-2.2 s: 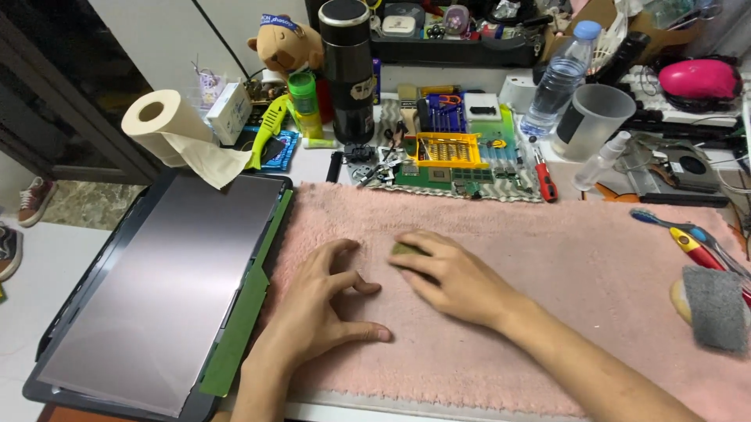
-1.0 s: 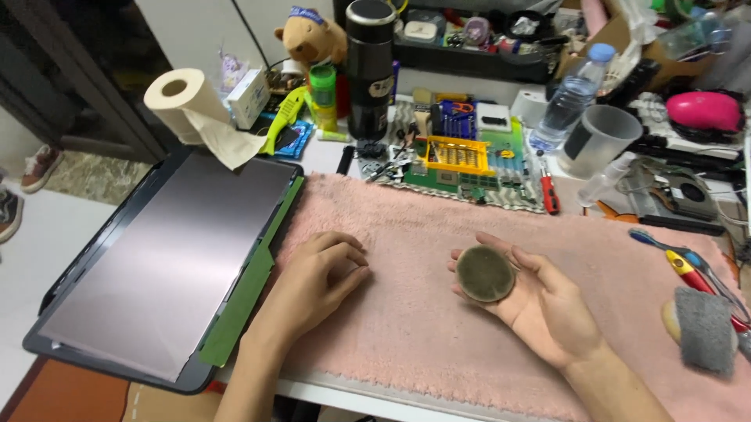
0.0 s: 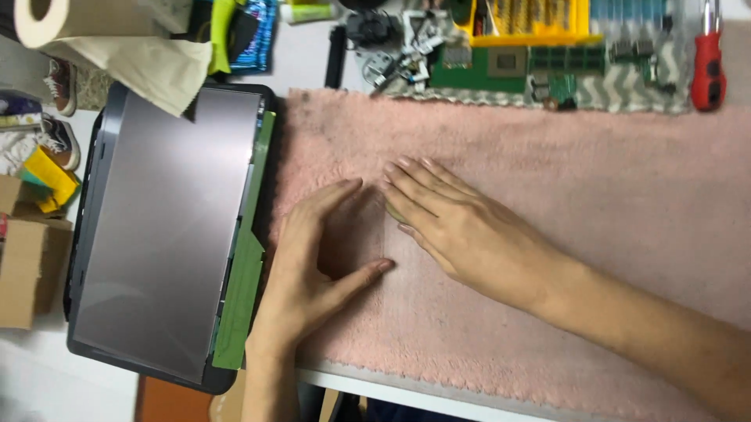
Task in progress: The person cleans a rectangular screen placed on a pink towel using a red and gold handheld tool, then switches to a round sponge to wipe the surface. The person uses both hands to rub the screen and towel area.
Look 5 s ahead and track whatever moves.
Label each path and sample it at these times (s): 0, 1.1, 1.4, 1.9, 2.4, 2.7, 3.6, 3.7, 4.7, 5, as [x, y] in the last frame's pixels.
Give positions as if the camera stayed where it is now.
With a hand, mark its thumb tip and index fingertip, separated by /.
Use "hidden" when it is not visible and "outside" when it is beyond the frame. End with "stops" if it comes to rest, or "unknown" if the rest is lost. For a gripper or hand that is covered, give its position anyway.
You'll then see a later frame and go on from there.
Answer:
round olive sponge pad: [399, 209] [435, 203] [445, 201] hidden hidden hidden hidden hidden [725, 194] [715, 242]
left hand: [393, 270]/[355, 183] [385, 245]/[413, 198] [409, 251]/[420, 196] [408, 242]/[438, 198] [471, 250]/[484, 205] [507, 249]/[537, 215] [578, 272]/[587, 217] [578, 270]/[587, 216] [611, 289]/[618, 211] [609, 283]/[615, 210]
right hand: [413, 235]/[380, 186] outside/[394, 397] [470, 233]/[422, 184] [544, 341]/[473, 321] outside/[484, 364] [595, 238]/[561, 193] [642, 312]/[587, 259] outside/[584, 376] [720, 222]/[704, 170] outside/[669, 383]

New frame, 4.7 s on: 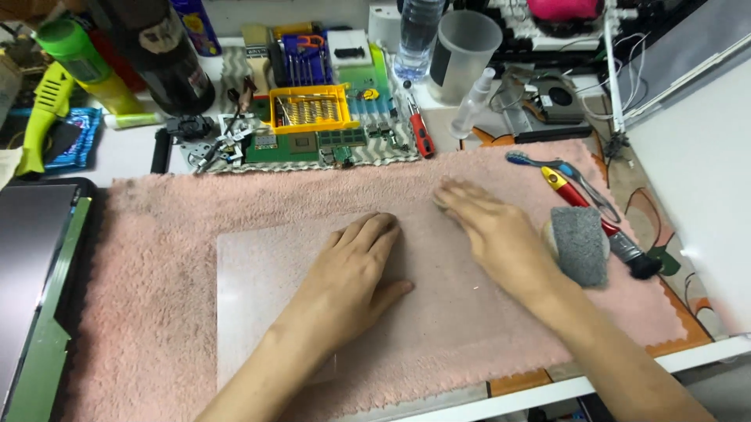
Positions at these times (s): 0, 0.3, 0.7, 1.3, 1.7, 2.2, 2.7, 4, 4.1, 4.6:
round olive sponge pad: [448, 202] [454, 232] [463, 280] [312, 266] [221, 275] [223, 255] [231, 244] [464, 223] [464, 222] [224, 289]
left hand: [411, 285]/[397, 227] [411, 283]/[397, 228] [329, 277]/[320, 282] [183, 284]/[164, 316] [230, 326]/[182, 314] [240, 324]/[218, 322] [250, 338]/[233, 315] [251, 335]/[236, 303] [249, 334]/[228, 294] [258, 348]/[167, 212]
right hand: [454, 220]/[433, 190] [505, 383]/[468, 345] [472, 288]/[458, 248] [301, 270]/[295, 227] [214, 274]/[192, 247] [225, 293]/[194, 260] [229, 279]/[202, 250] [451, 238]/[439, 204] [450, 237]/[440, 202] [220, 322]/[192, 297]

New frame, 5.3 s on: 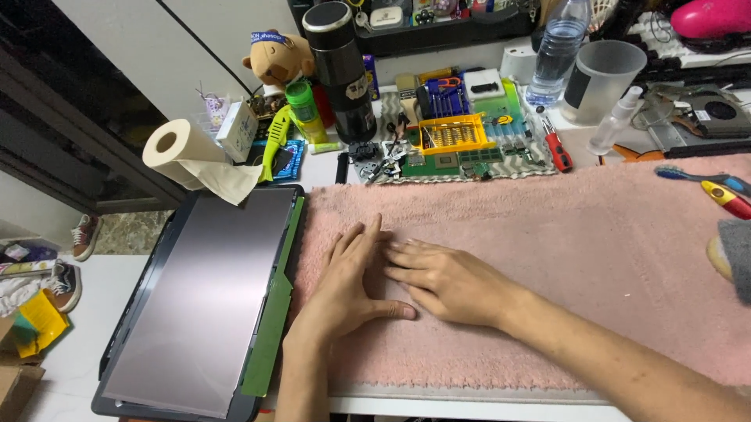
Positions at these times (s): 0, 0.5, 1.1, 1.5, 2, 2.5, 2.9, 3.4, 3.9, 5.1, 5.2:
round olive sponge pad: [515, 269] [603, 272] [572, 255] [395, 287] [494, 283] [630, 276] [454, 300] [450, 308] [651, 300] [678, 334] [678, 314]
left hand: [410, 316]/[381, 222] [415, 317]/[387, 227] [415, 320]/[384, 220] [403, 349]/[376, 221] [406, 347]/[375, 224] [411, 346]/[392, 240] [397, 276]/[400, 253] [395, 279]/[395, 255] [399, 280]/[399, 260] [395, 290]/[392, 264] [393, 277]/[386, 252]
right hand: [406, 290]/[384, 271] [577, 269]/[555, 243] [548, 266]/[532, 237] [392, 319]/[369, 299] [487, 301]/[463, 286] [618, 291]/[591, 262] [444, 326]/[424, 309] [444, 332]/[425, 316] [641, 322]/[625, 302] [660, 355]/[634, 337] [653, 332]/[630, 300]

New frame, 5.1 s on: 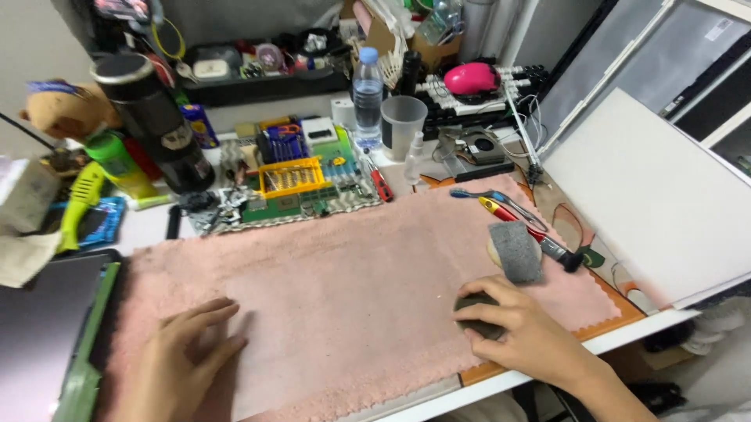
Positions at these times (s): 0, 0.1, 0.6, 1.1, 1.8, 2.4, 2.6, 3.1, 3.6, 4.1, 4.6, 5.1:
round olive sponge pad: [479, 315] [474, 299] [456, 252] [454, 247] [450, 246] [459, 245] [450, 221] [456, 233] [278, 282] [231, 294] stops
translucent rectangular screen sheet: [343, 322] [343, 322] [343, 316] [345, 300] [346, 304] [342, 307] [340, 319] [341, 312] [349, 313] stops
left hand: [245, 340]/[241, 313] [238, 327]/[232, 302] [222, 319]/[217, 293] [200, 332]/[209, 294] [184, 339]/[193, 301] [173, 349]/[179, 310] [169, 354]/[175, 316] [204, 339]/[209, 302] [233, 362]/[185, 289] [246, 367]/[191, 272] stops
right hand: [471, 336]/[453, 326] [462, 318]/[444, 297] [440, 255]/[437, 237] [470, 243]/[452, 230] [465, 243]/[454, 220] [443, 262]/[445, 218] [449, 240]/[449, 195] [462, 233]/[442, 202] [281, 296]/[259, 272] [241, 313]/[221, 292] [223, 313]/[211, 294] [227, 318]/[214, 295]

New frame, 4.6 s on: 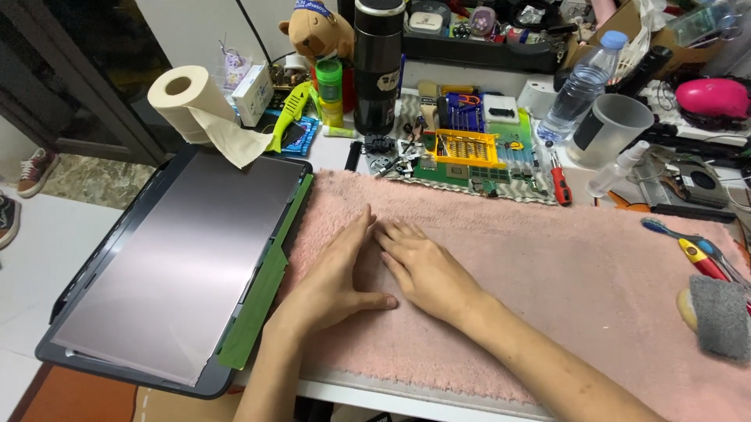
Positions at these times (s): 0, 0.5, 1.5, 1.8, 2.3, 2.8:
round olive sponge pad: [391, 243] [394, 244] [394, 306] [401, 378] [417, 242] [438, 340]
left hand: [392, 314]/[366, 209] [390, 318]/[368, 213] [378, 264]/[392, 236] [381, 264]/[393, 237] [396, 269]/[398, 238] [395, 267]/[396, 239]
right hand: [382, 257]/[371, 236] [383, 263]/[375, 238] [382, 348]/[371, 313] [394, 413]/[374, 376] [403, 263]/[395, 237] [427, 378]/[408, 342]

